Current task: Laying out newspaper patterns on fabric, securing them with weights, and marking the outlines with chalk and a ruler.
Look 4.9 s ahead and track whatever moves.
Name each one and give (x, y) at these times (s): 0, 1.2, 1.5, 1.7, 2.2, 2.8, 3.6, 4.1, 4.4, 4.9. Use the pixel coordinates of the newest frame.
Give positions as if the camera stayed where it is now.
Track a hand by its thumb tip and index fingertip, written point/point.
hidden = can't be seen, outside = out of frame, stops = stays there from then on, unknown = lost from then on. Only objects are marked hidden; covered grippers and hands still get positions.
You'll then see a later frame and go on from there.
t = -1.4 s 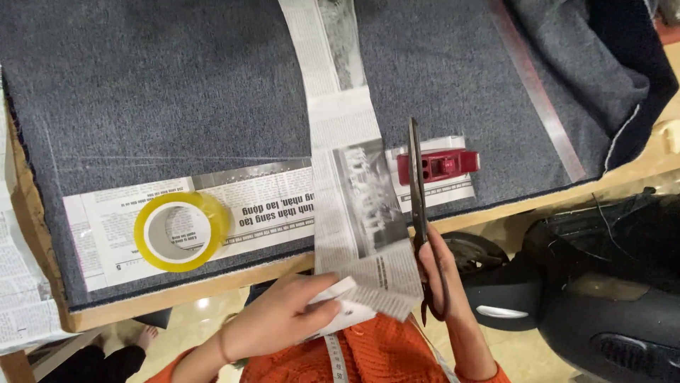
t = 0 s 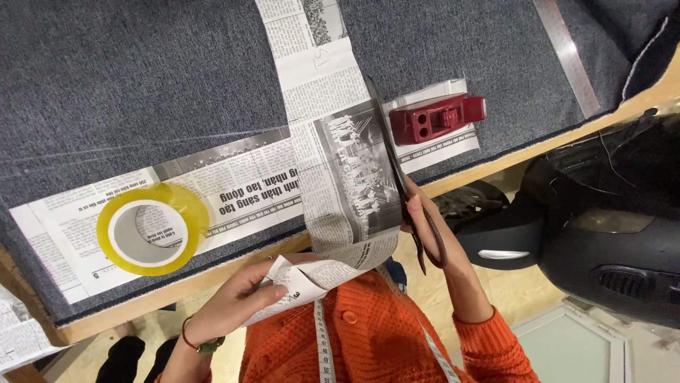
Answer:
large scissors with dark red handles: (405, 186) (401, 184) (401, 185) (401, 185) (399, 186) (497, 138) (535, 32) (521, 21) stops
tapered newspaper pattern piece with large photo: (342, 160) (339, 162) (340, 164) (339, 164) (339, 165) (337, 162) (341, 158) (257, 266) (281, 165) (185, 12)
left hand: (287, 288)/(303, 279) (272, 280)/(286, 275) (272, 282)/(288, 272) (272, 283)/(288, 274) (274, 284)/(290, 274) (274, 287)/(286, 283) (296, 299)/(295, 287) outside outside outside
right hand: (411, 196)/(390, 168) (406, 197)/(383, 171) (402, 198)/(381, 176) (401, 198)/(382, 173) (399, 197)/(378, 179) (515, 173)/(485, 183) (523, 70)/(549, 33) outside outside outside

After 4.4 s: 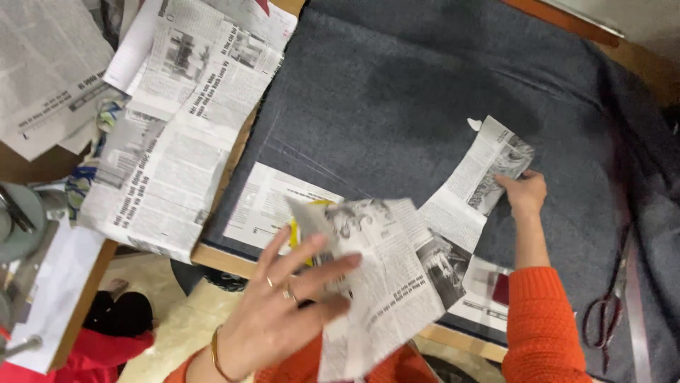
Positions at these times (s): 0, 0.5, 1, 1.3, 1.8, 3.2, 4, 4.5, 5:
tapered newspaper pattern piece with large photo: (438, 250) (434, 145) (422, 157) (418, 159) (410, 164) (410, 146) (413, 148) stops
left hand: (352, 304)/(340, 311) (284, 103)/(295, 105) (288, 94)/(301, 87) (295, 111)/(288, 87) (289, 105)/(284, 82) (325, 158)/(319, 129) (314, 156)/(310, 134) (309, 155)/(309, 134) (308, 158)/(310, 135)
right hand: (496, 175)/(526, 174) (578, 216)/(578, 222) (578, 235)/(584, 241) (571, 233)/(584, 237) (566, 248)/(567, 252) (595, 267)/(624, 266) (566, 218)/(568, 226) (569, 218)/(571, 224) (570, 218)/(575, 226)

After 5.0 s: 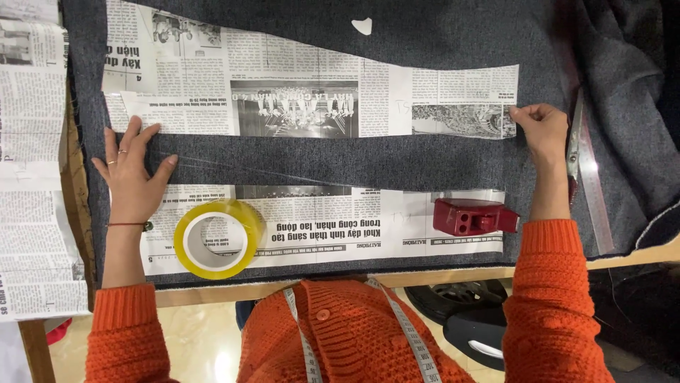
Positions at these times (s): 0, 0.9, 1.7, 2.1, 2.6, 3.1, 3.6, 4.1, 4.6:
dark red tape dispenser: (474, 217) (464, 218) (446, 179) (418, 102) (426, 98) stops
left hand: (172, 159)/(160, 129) (174, 159)/(159, 128) (176, 159)/(161, 127) (176, 161)/(160, 131) (168, 162)/(149, 134) (121, 130)/(98, 113) (124, 97)/(100, 77) (248, 146)/(239, 94) (154, 105)/(106, 92)
right hand: (510, 108)/(517, 115) (466, 237)/(474, 200) (444, 201)/(452, 160) (419, 123)/(423, 85) (437, 124)/(452, 72) (424, 129)/(432, 72) (411, 127)/(423, 77) (412, 124)/(423, 82) (416, 122)/(426, 79)

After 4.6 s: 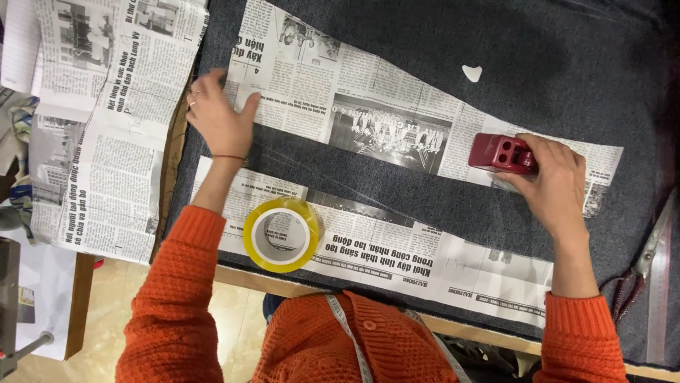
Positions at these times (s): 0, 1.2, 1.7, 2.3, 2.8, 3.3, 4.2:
dark red tape dispenser: (507, 154) (505, 153) (506, 152) (505, 147) (504, 137) (483, 142) (483, 143)
left hand: (257, 95)/(222, 74) (245, 83)/(209, 52) (371, 172)/(398, 148) (382, 155)/(405, 135) (383, 154)/(403, 134) (385, 151)/(405, 131) (383, 148)/(404, 130)
right hand: (497, 175)/(521, 137) (496, 175)/(519, 134) (498, 178)/(517, 135) (498, 170)/(518, 128) (494, 161)/(516, 116) (480, 163)/(493, 121) (480, 163)/(493, 122)

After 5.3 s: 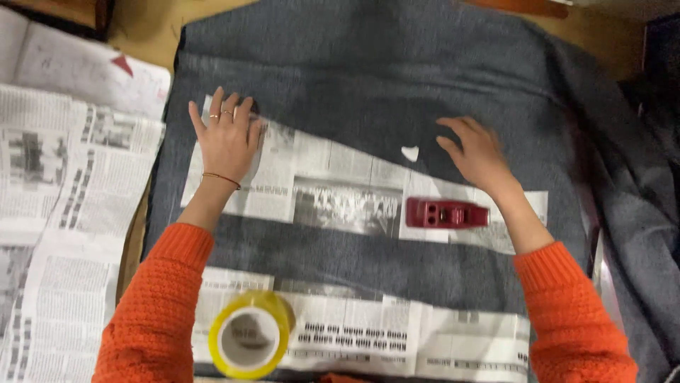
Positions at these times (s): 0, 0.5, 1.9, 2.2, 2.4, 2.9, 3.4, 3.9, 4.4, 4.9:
dark denim fabric: (382, 128) (384, 142) (375, 132) (375, 110) (375, 110) (375, 110) (376, 142) (376, 152) (375, 159) hidden
left hand: (259, 118)/(250, 100) (300, 5)/outside unknown
right hand: (439, 138)/(439, 124) (552, 71)/(562, 44) (575, 63)/(585, 63) (498, 65)/(508, 39) (383, 120)/(376, 97) (380, 46)/(382, 21) (566, 68)/(586, 61) (625, 77)/(627, 82) (625, 113)/(627, 110) unknown

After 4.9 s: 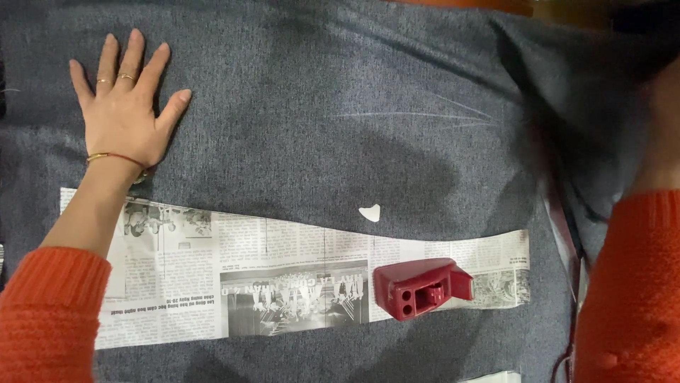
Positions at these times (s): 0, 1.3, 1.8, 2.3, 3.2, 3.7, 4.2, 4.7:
dark red tape dispenser: (422, 287) (422, 287) (415, 290) (417, 292) (411, 295) (408, 292) (404, 296) (409, 289)
left hand: (187, 92)/(165, 47) (254, 322)/(251, 270) (117, 337)/(79, 299) (200, 189)/(175, 147) (333, 352)/(356, 306) (332, 324)/(350, 310) (333, 327)/(359, 315) (341, 315)/(364, 308)

